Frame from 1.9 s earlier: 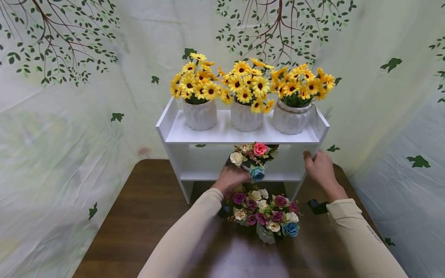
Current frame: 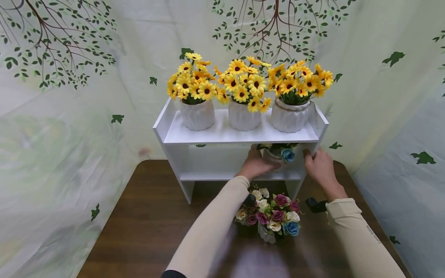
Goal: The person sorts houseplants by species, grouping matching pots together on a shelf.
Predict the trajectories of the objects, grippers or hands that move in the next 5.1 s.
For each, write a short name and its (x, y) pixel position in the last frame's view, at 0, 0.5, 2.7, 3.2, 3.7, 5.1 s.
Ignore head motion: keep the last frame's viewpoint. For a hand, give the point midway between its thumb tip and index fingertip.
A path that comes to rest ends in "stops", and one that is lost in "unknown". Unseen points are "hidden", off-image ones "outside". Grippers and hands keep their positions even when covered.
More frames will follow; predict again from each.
white pot of magenta and cream roses: (250, 207) (250, 207) (239, 207) (231, 204) (221, 199) (234, 158)
left hand: (262, 152) (226, 174) (231, 211) unknown

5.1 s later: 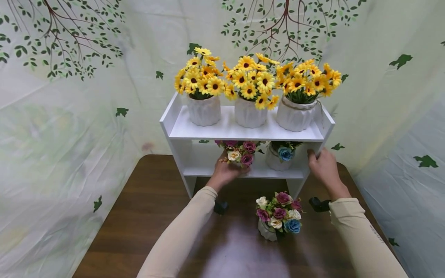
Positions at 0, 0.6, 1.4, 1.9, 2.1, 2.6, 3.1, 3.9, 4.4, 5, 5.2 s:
white pot of mauve, cream and blue roses: (276, 215) (276, 215) (276, 215) (276, 215) (276, 215) (276, 215) (276, 216) (277, 217) (259, 206) (218, 180) (206, 169)
left hand: (238, 154) (236, 151) (236, 152) (225, 167) (235, 190) (252, 220) (271, 221) (268, 222) (250, 211) (212, 188) (201, 175)

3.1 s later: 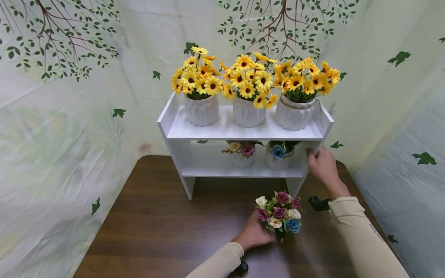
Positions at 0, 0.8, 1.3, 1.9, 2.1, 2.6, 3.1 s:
white pot of mauve, cream and blue roses: (276, 215) (276, 216) (259, 206) (217, 181) (205, 170) (198, 160) hidden
left hand: (270, 220) (268, 221) (249, 211) (211, 188) (200, 176) (196, 163) unknown

